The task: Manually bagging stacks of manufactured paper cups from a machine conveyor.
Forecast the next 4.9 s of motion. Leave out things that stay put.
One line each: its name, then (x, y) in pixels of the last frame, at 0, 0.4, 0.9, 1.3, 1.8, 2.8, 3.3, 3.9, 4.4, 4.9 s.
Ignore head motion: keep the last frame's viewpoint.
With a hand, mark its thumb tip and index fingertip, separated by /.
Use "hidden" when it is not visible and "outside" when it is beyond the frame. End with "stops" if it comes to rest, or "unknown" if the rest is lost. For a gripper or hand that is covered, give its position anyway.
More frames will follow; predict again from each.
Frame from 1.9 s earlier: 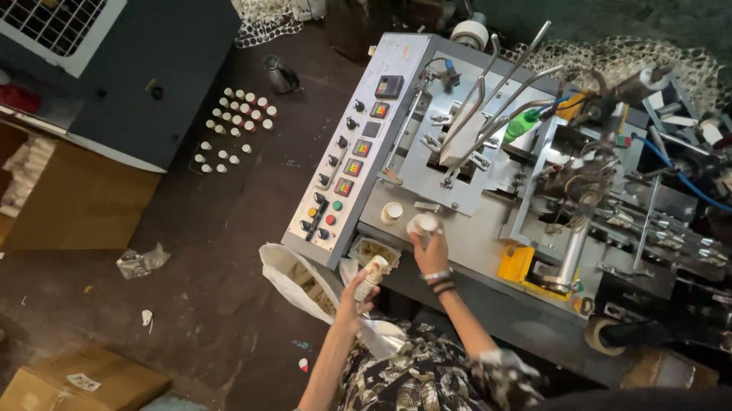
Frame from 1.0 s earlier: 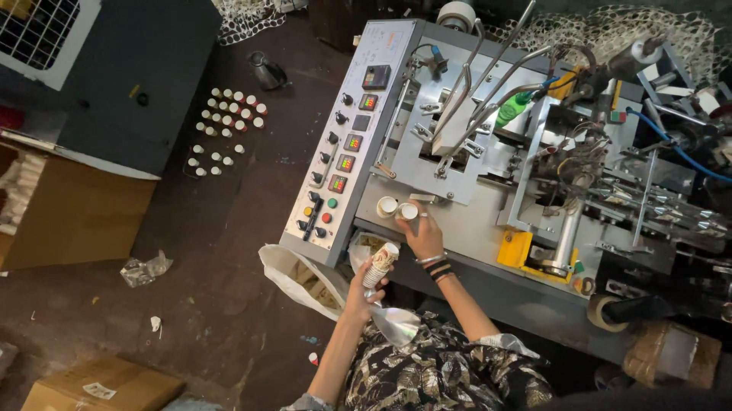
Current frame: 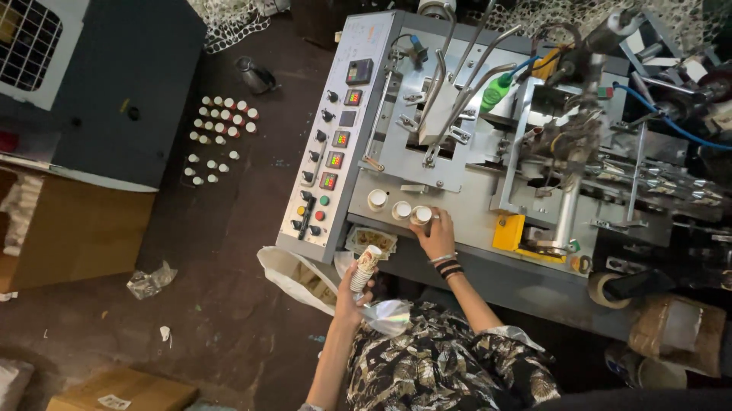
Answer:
stack of paper cups: (366, 267) (364, 268) (374, 269) (422, 269) (469, 226) stops
clear plastic sleeve: (388, 316) (387, 318) (394, 329) (405, 322) (389, 261) (405, 283) (406, 276) (400, 314) (398, 321) (397, 280)
clear plastic sleeve: hidden hidden hidden hidden hidden (376, 249) (382, 247) (379, 246) (398, 254) (362, 231)
left hand: (352, 264)/(367, 262) (351, 264)/(366, 261) (359, 265)/(376, 261) (397, 272)/(421, 298) (380, 265)/(389, 265) (375, 261)/(383, 258) (398, 272)/(403, 277) (402, 270)/(405, 272) (402, 282)/(405, 283) (388, 248)/(395, 247)
right hand: (411, 225)/(429, 207) (416, 218)/(429, 201) (398, 227)/(413, 208) (422, 270)/(423, 253) (458, 241)/(492, 224) (429, 270)/(425, 281) (421, 263)/(412, 257) (418, 266)/(415, 263) (408, 281)/(406, 287) (412, 232)/(409, 231)

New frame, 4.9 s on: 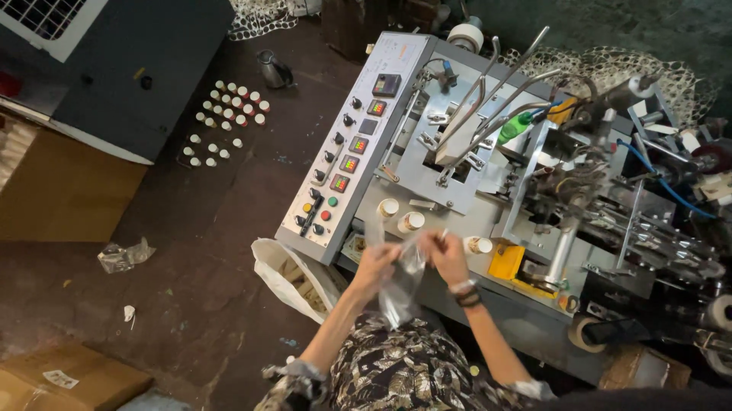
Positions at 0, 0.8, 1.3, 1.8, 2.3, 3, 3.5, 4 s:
stack of paper cups: (411, 223) (368, 331) (370, 335) hidden hidden hidden hidden hidden
clear plastic sleeve: (403, 285) (370, 328) (371, 331) hidden hidden hidden hidden hidden
clear plastic sleeve: (375, 232) (389, 265) (376, 270) (305, 287) (352, 300) (485, 319) (539, 331) (574, 352)
left hand: (399, 252)/(404, 253) (406, 288)/(410, 290) (384, 299)/(388, 289) (306, 298)/(299, 288) (359, 312)/(356, 320) (474, 312)/(473, 322) (487, 315)/(485, 322) (562, 354)/(551, 356)
right hand: (425, 241)/(421, 240) (391, 292)/(384, 294) (382, 292)/(378, 282) (413, 287)/(409, 283) (424, 317)/(419, 309) (511, 315)/(498, 317) (604, 324)/(589, 318) (608, 354)/(601, 335)

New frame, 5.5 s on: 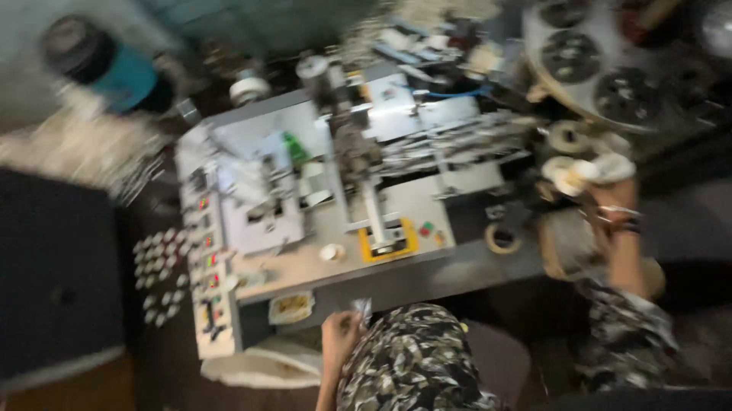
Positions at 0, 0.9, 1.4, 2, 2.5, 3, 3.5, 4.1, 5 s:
stack of paper cups: (332, 252) (332, 252) (332, 252) (324, 257) (303, 259) (278, 269) (285, 264) stops
stack of paper cups: (599, 171) (328, 320) (312, 305) (267, 336) (251, 344) (239, 341) (230, 326) (244, 330) (380, 303)
clear plastic sleeve: (360, 313) (324, 357) (308, 348) (285, 368) (283, 377) (275, 372) (277, 371) (281, 367) (338, 334)
left hand: (358, 314)/(358, 315) (326, 313)/(328, 296) (297, 317)/(315, 308) (264, 335)/(280, 328) (252, 343)/(270, 335) (244, 338)/(262, 331) (250, 330)/(261, 316) (254, 328)/(268, 316) (333, 328)/(334, 308)
right hand: (566, 164)/(605, 140) (335, 335)/(337, 299) (318, 304)/(330, 280) (310, 270)/(322, 253) (289, 276)/(298, 263) (260, 282)/(253, 263) (252, 305)/(250, 280) (255, 279)/(253, 258) (381, 306)/(391, 293)

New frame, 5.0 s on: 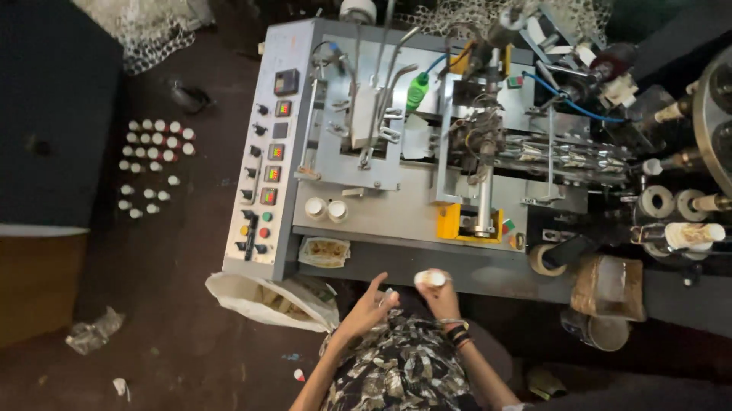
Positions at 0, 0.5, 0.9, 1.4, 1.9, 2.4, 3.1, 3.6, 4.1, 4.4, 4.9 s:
stack of paper cups: (316, 208) (316, 208) (316, 208) (316, 208) (316, 208) (316, 208) (316, 208) (316, 208) (316, 208) (317, 212) (363, 261)
stack of paper cups: (337, 210) (337, 210) (337, 210) (337, 210) (337, 210) (337, 210) (365, 326) (348, 325) hidden hidden hidden
stack of paper cups: (430, 281) (476, 275) stops
clear plastic sleeve: (390, 301) (362, 287) (378, 281) (370, 302) (362, 299) (356, 277) (361, 331) (345, 322) hidden hidden hidden
left hand: (393, 294)/(383, 273) (363, 292)/(355, 271) (373, 282)/(372, 269) (363, 281)/(368, 274) (353, 284)/(356, 292) (337, 265)/(340, 268) (371, 296)/(375, 290) (340, 302)/(335, 303) (278, 302)/(271, 306) (272, 302)/(264, 307) (289, 314)/(281, 309)
right hand: (421, 283)/(429, 273) (456, 264)/(459, 271) (383, 278)/(377, 264) (362, 271)/(356, 263) (377, 275)/(370, 278) (361, 255)/(359, 256) (372, 292)/(366, 308) (345, 275)/(341, 277) (353, 253)/(360, 233) (322, 227)/(336, 198) (352, 270)/(359, 250)

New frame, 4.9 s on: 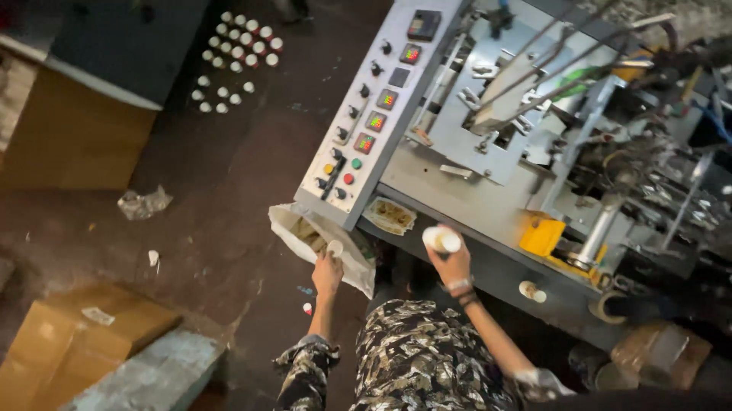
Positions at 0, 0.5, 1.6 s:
stack of paper cups: (443, 240) (502, 271) (499, 255)
left hand: (341, 259)/(334, 251) (339, 278)/(327, 273) (320, 278)/(322, 279)
right hand: (428, 244)/(442, 226) (486, 264)/(499, 268) (450, 339)/(456, 337)

